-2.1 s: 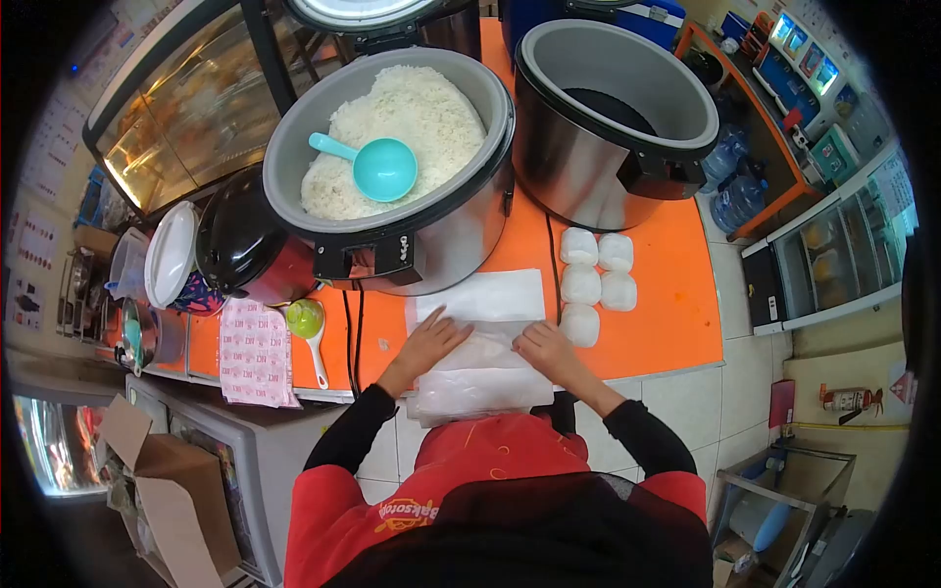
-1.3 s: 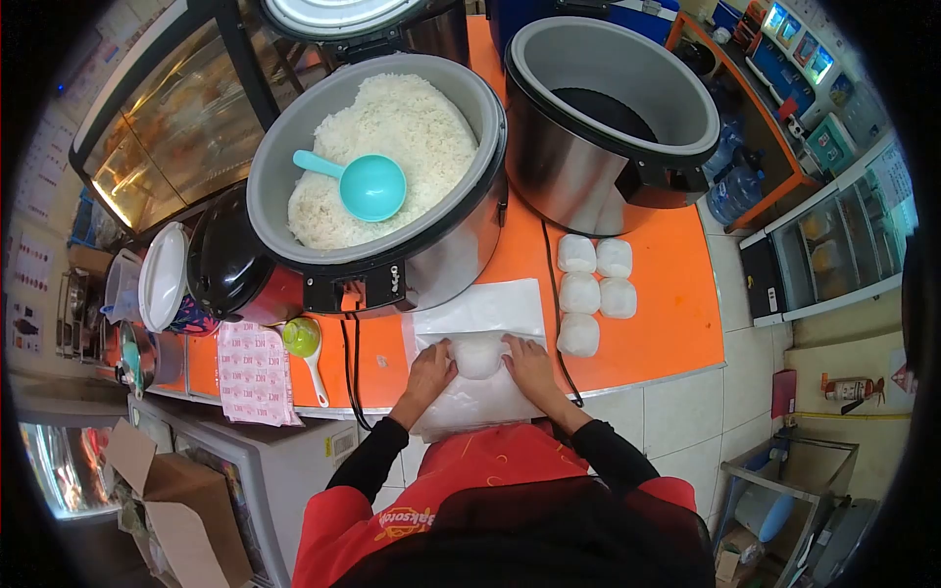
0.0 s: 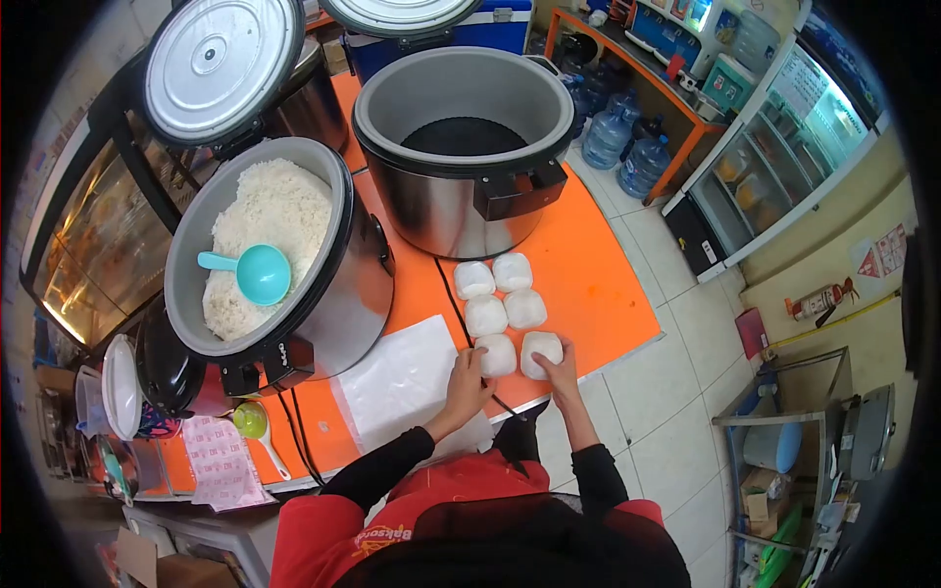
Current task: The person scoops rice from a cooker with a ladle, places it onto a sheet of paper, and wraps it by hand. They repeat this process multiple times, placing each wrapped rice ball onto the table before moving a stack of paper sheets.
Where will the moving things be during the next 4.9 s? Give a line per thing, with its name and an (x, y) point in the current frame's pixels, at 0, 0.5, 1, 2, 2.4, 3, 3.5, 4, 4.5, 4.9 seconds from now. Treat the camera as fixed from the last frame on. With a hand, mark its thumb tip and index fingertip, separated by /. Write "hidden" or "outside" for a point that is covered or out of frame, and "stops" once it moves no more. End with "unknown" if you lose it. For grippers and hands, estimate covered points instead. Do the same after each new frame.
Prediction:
teal plastic rice ladle: (256, 272) (256, 272) (266, 271) (298, 176) (319, 251) (250, 224) (292, 288) (283, 258) (379, 336) (409, 408)
left hand: (492, 380)/(485, 350) (435, 386)/(424, 375) (245, 379)/(250, 364) (248, 379)/(254, 370) (249, 381)/(258, 371) (259, 388)/(267, 378) (267, 380)/(266, 374) (258, 384)/(263, 375) (329, 419)/(321, 406) (397, 452)/(359, 422)
right hand: (532, 355)/(550, 337) (475, 271)/(482, 235) (209, 266)/(195, 251) (270, 169)/(287, 167) (272, 251)/(308, 233) (230, 220)/(255, 205) (246, 271)/(292, 257) (267, 247)/(286, 245) (369, 337)/(373, 366) (411, 418)/(399, 395)

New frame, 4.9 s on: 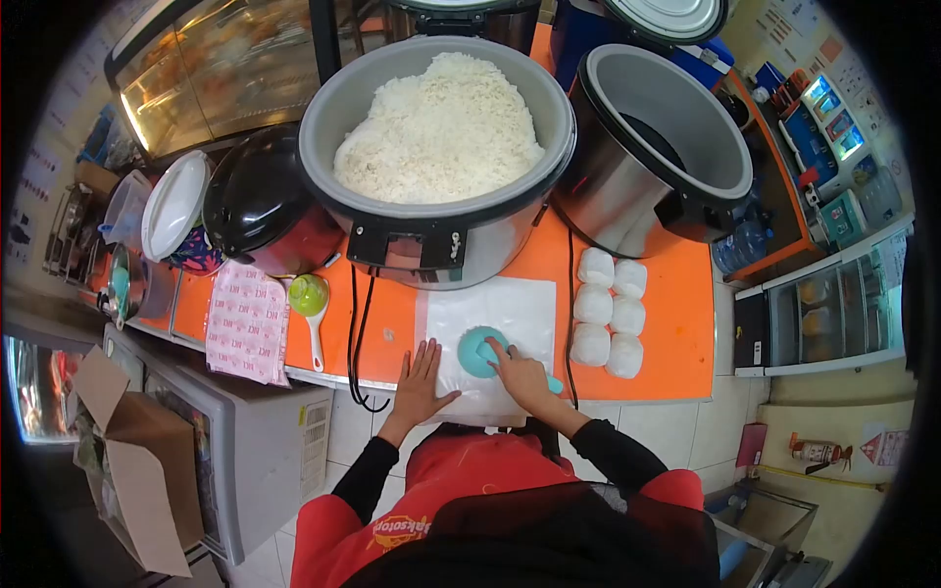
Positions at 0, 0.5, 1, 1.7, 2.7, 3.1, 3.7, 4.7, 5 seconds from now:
teal plastic rice ladle: (490, 356) (489, 131) (442, 167) stops
left hand: (459, 393)/(437, 347) (451, 393)/(459, 373) (450, 381)/(454, 368) (435, 343)/(429, 345) (429, 321)/(422, 306) (463, 342)/(480, 332) (462, 342)/(480, 308) (463, 350)/(468, 314) (462, 346)/(467, 325)
right hand: (492, 366)/(493, 340) (549, 185)/(576, 128) (525, 403)/(525, 389) (535, 358)/(537, 347) (525, 305)/(524, 295) (531, 364)/(528, 361) (534, 345)/(538, 341) (514, 357)/(516, 331) (512, 350)/(509, 329)

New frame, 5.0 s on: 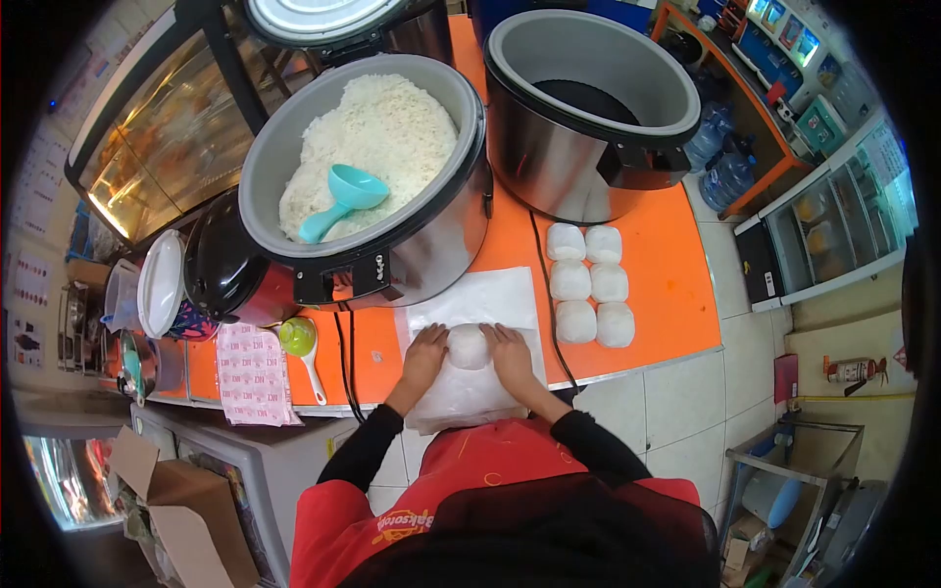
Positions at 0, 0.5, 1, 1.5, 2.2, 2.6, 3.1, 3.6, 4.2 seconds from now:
teal plastic rice ladle: (348, 196) (348, 196) (348, 196) (348, 196) (330, 165) (367, 75) (434, 155) (368, 167) (413, 206)
white paper-wrapped rice portion: (468, 347) (482, 331) (590, 368) (574, 361) stops
left hand: (446, 353)/(446, 331) (491, 333)/(477, 322) (541, 381)/(550, 357) (457, 374)/(445, 343) (314, 315)/(289, 299) (322, 289)/(338, 273) (325, 288)/(337, 276) (334, 290)/(344, 280) (333, 290)/(340, 280)
right hand: (494, 345)/(486, 325) (484, 356)/(502, 319) (583, 372)/(615, 352) (572, 325)/(596, 308) (308, 154)/(300, 138) (356, 69)/(368, 59) (393, 144)/(423, 132) (345, 148)/(379, 143) (357, 168)/(412, 165)

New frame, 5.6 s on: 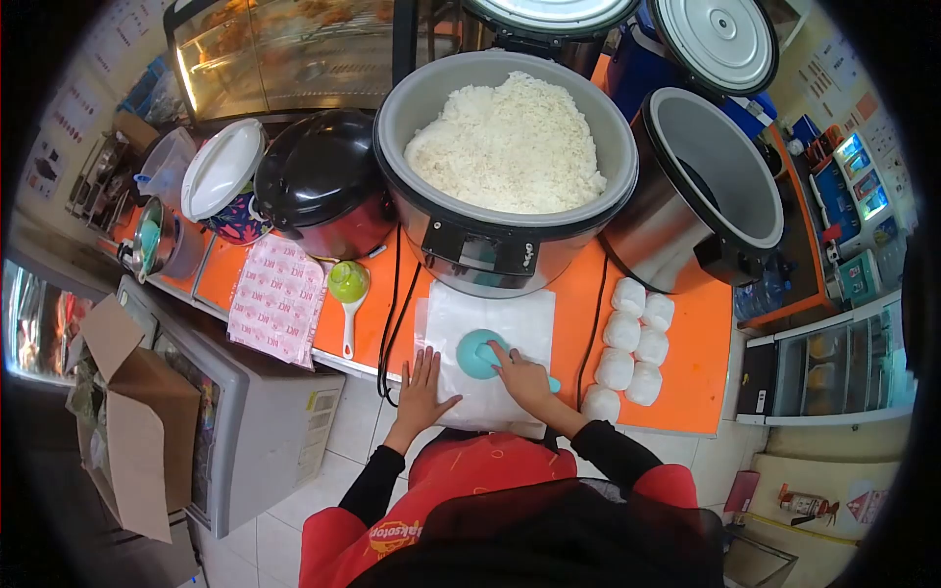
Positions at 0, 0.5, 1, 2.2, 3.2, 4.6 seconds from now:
teal plastic rice ladle: (488, 356) (597, 167) (508, 156) stops
right hand: (495, 369)/(494, 342) (621, 223)/(639, 183) (516, 401)/(518, 388) (501, 364)/(511, 338) (498, 317)/(496, 311) (512, 358)/(508, 335)

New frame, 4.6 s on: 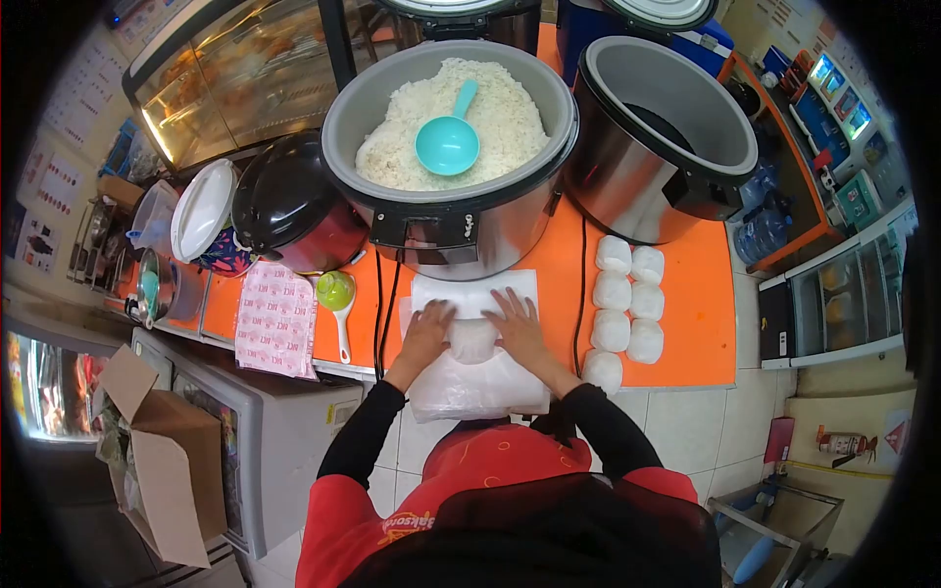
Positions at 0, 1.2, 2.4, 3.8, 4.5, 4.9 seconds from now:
teal plastic rice ladle: (448, 140) (448, 140) (450, 148) (459, 138) (441, 173) (449, 177)
white paper-wrapped rice portion: (472, 340) (650, 391) hidden hidden hidden hidden
left hand: (448, 338)/(452, 313) (593, 394)/(610, 366) (406, 231)/(421, 226) (419, 238)/(423, 237) stops
right hand: (498, 335)/(489, 312) (639, 387)/(659, 378) (461, 119)/(450, 113) (445, 112)/(487, 125) (429, 142)/(484, 154) (440, 152)/(493, 171)

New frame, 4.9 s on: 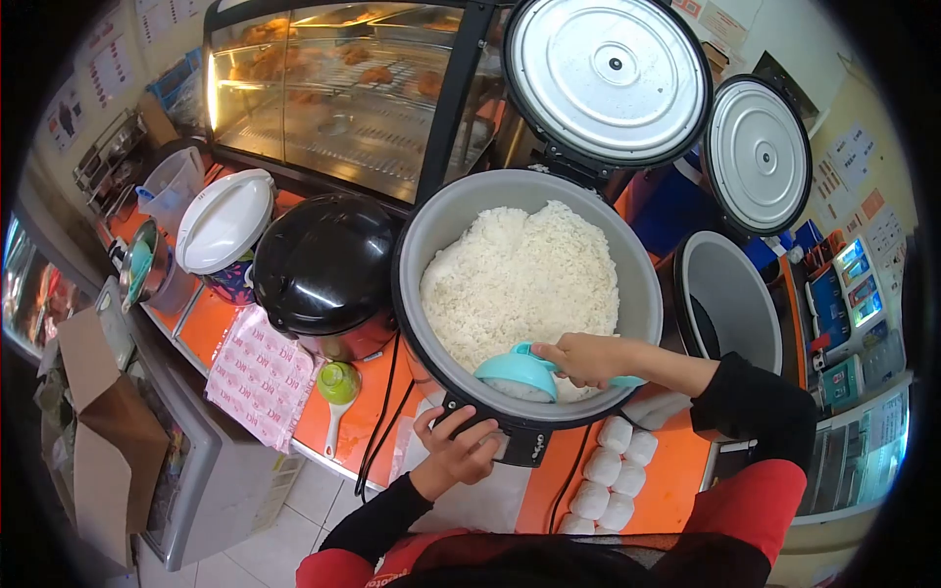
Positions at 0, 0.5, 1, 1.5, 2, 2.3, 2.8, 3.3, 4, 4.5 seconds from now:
teal plastic rice ladle: (528, 370) (588, 332) (469, 479) (590, 372) (502, 277) stops
white wrapping paper sheet: (479, 497) (479, 497) (479, 497) (479, 497) (468, 489) (469, 488) (471, 486) (469, 487) (466, 479) (469, 491)
left hand: (488, 440)/(492, 448) (481, 447)/(486, 440) (437, 514)/(414, 476) (426, 524)/(437, 509) (435, 520)/(434, 508) (433, 507)/(432, 502) (433, 519)/(436, 503) (410, 482)/(400, 475) (423, 456)/(422, 450) (442, 469)/(456, 452)
right hand: (533, 346)/(573, 382) (604, 371)/(614, 417) (483, 499)/(490, 477) (600, 483)/(622, 443) (479, 534)/(481, 523) (480, 537)/(486, 522) (508, 517)/(508, 513) (512, 493)/(522, 484) (496, 473)/(497, 448) (496, 468)/(490, 461)

